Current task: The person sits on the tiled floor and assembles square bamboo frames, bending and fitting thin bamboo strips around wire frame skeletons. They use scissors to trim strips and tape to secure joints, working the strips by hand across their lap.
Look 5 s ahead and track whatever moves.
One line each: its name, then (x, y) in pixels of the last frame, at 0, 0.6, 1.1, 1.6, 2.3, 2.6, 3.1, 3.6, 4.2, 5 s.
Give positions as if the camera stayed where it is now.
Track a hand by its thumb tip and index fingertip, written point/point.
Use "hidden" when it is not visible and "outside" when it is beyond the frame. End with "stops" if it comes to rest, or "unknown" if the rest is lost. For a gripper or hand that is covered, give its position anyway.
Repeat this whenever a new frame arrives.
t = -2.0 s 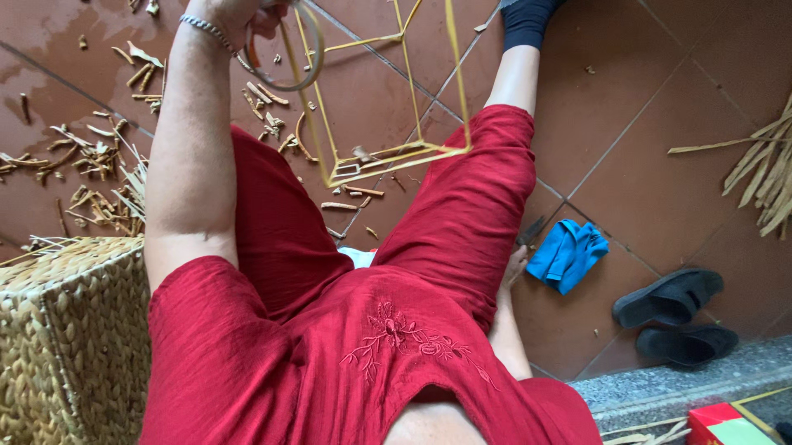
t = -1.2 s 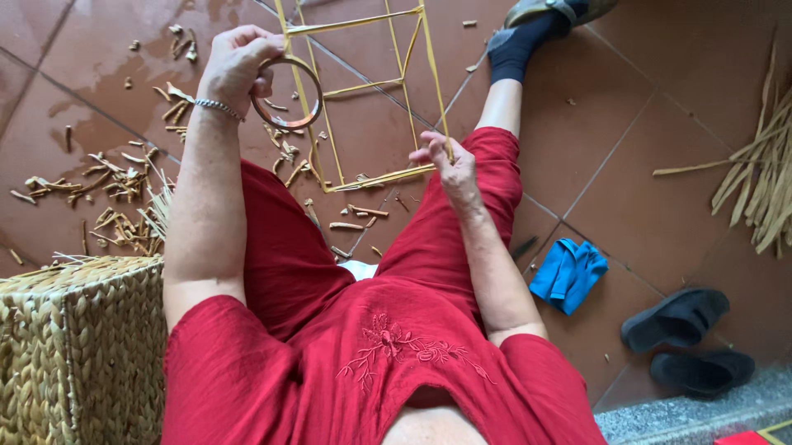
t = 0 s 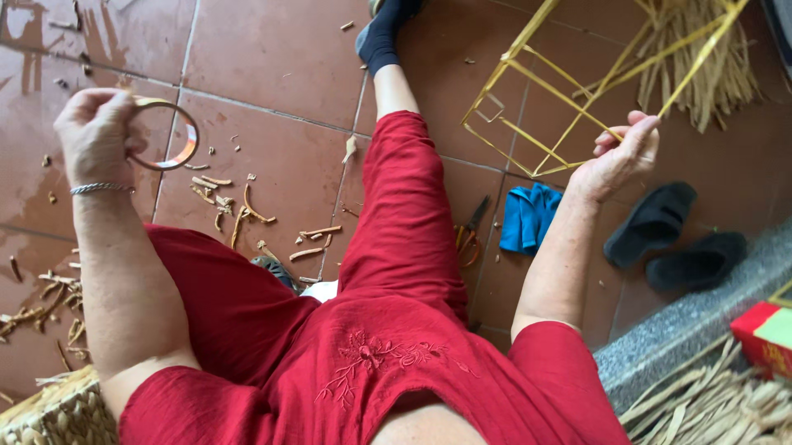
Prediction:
yellow-taped wire box frame: (600, 68) (540, 21) (528, 56) stops
white wire box frame: hidden hidden hidden outside (235, 91) (229, 105) (270, 155) (270, 155) (270, 155) (266, 142)
roll of yellow tape: (161, 133) (153, 32) (172, 27) (189, 23) (215, 161) (226, 222) (290, 223) (298, 216) (310, 188) (299, 172)
left hand: (126, 99)/(122, 96) outside unknown
right hand: (663, 120)/(633, 117) (626, 40)/(601, 37) (580, 92)/(574, 96) (551, 128)/(547, 129) (319, 63)/(315, 49) (309, 108)/(319, 113) (331, 131)/(333, 117) (308, 210)/(303, 203) (340, 147)/(343, 151) (339, 132)/(344, 134)

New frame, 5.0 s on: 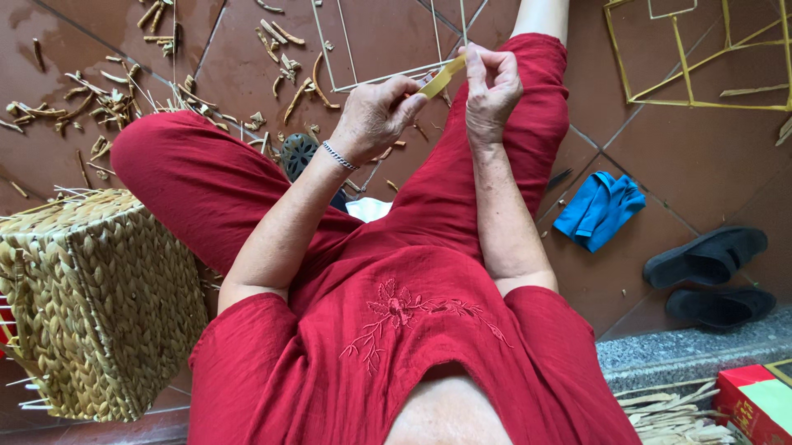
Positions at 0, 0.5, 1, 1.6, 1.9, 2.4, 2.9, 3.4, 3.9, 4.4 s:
white wire box frame: (390, 35) (400, 32) (403, 31) (406, 31) (410, 30) (406, 17) outside outside outside outside
roll of yellow tape: (421, 91) (405, 96) (345, 122) (323, 94) (303, 88) (297, 93) (362, 108) (385, 114) (411, 99) (431, 82)
left hand: (424, 99)/(420, 90) (413, 100)/(417, 90) (358, 103)/(348, 111) (348, 84)/(324, 84) (352, 89)/(357, 81) (356, 79)/(355, 79) (424, 87)/(418, 88) (444, 101)/(438, 105) (472, 67)/(471, 70) (489, 62)/(487, 56)
right hand: (473, 52)/(476, 57) (479, 48)/(492, 44) (478, 46)/(493, 43) (479, 47)/(491, 43) (479, 53)/(471, 47) (471, 37)/(475, 37) outside outside outside outside

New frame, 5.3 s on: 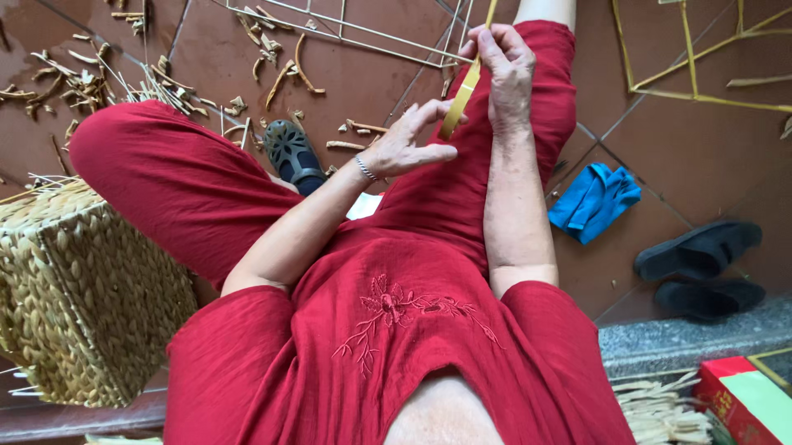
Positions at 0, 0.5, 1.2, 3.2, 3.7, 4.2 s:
white wire box frame: (359, 22) (362, 26) outside outside outside outside
roll of yellow tape: (454, 114) (441, 85) (431, 31) hidden hidden (214, 68)
left hand: (447, 147)/(453, 119) (450, 123)/(435, 119) (439, 48)/(429, 33) unknown
right hand: (487, 33)/(476, 36) (492, 27)/(478, 22) outside outside outside outside

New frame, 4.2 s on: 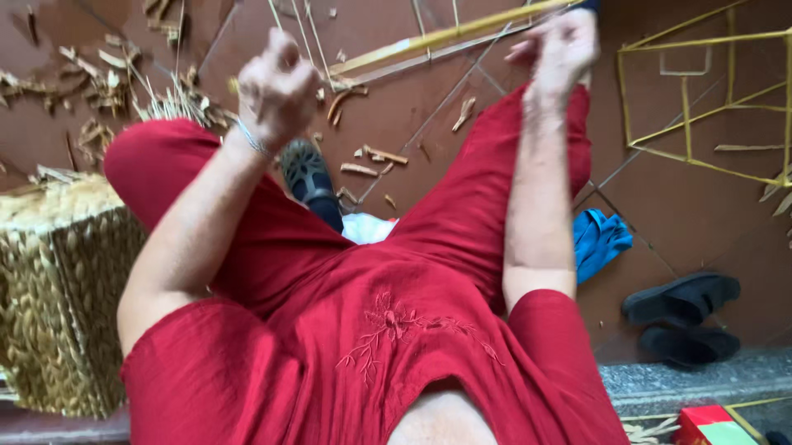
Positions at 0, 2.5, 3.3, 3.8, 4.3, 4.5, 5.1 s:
white wire box frame: (408, 31) (383, 18) (390, 0) outside (351, 22) (358, 21) (368, 8)
roll of yellow tape: (241, 87) (257, 125) (265, 115) (290, 117) (313, 120) (314, 117) (316, 110)
left hand: (314, 76)/(306, 81) (333, 122)/(322, 122) (340, 109)/(330, 111) (348, 90)/(337, 94) (372, 99)/(369, 97) (371, 96)/(373, 86) (379, 88)/(367, 86)
right hand: (557, 8)/(555, 18) outside (479, 19)/(470, 19) outside outside (444, 6)/outside (419, 21)/(411, 30)

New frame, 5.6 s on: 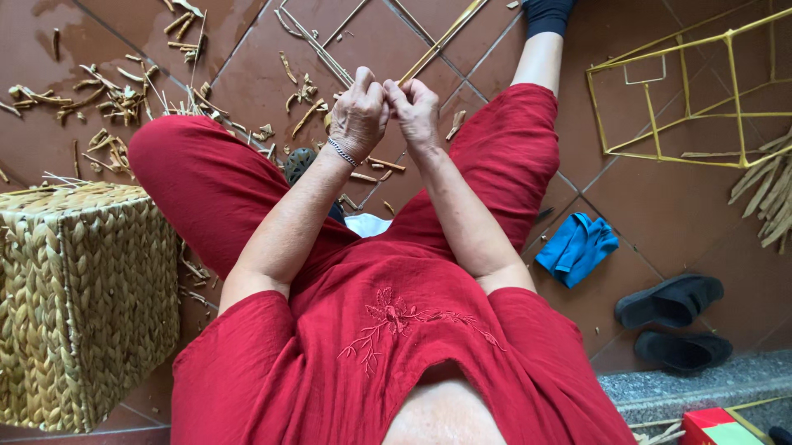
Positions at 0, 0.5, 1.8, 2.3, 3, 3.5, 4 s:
white wire box frame: (381, 27) (384, 49) (394, 19) outside (429, 34) (423, 26) (421, 10)
roll of yellow tape: (332, 121) (368, 126) (363, 99) outside (409, 69) (324, 70) (272, 48)
left hand: (387, 96)/(378, 96) (367, 128)/(360, 121) (338, 70)/(358, 97) outside (403, 49)/(394, 58) (316, 65)/(321, 69) (287, 31)/(280, 41)
right hand: (386, 76)/(387, 87) (388, 67)/(388, 62) (376, 34)/(383, 37) outside (532, 57)/(539, 57) (537, 51)/(546, 54) (545, 46)/(552, 49)

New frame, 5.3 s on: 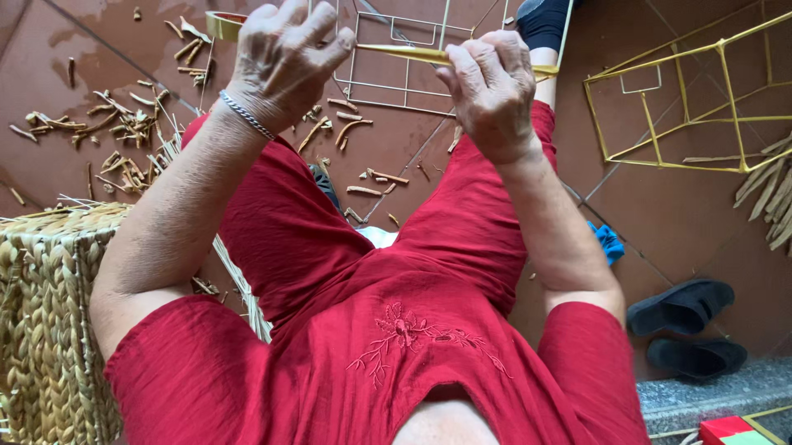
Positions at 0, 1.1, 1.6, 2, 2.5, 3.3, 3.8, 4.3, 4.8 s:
white wire box frame: (415, 49) (441, 41) (438, 39) (464, 24) (451, 26) (458, 17) (377, 26) (393, 68) (398, 81)
roll of yellow tape: (230, 27) (286, 67) (291, 70) (355, 89) (350, 107) (355, 81) (471, 28) (477, 110) (379, 120)
left hand: (325, 45)/(330, 40) (393, 92)/(366, 86) (393, 91)/(368, 78) (371, 95)/(358, 19) (323, 104)/(333, 92) (339, 78)/(350, 101) (448, 35)/(461, 15) (466, 104)/(465, 113) (394, 106)/(385, 126)
right hand: (449, 65)/(454, 45) (470, 64)/(477, 46) (460, 62)/(473, 53) (379, 82)/(381, 61) (380, 77)/(385, 73) (389, 17)/(399, 21) outside/(562, 10) (541, 85)/(549, 77) (537, 86)/(553, 78)

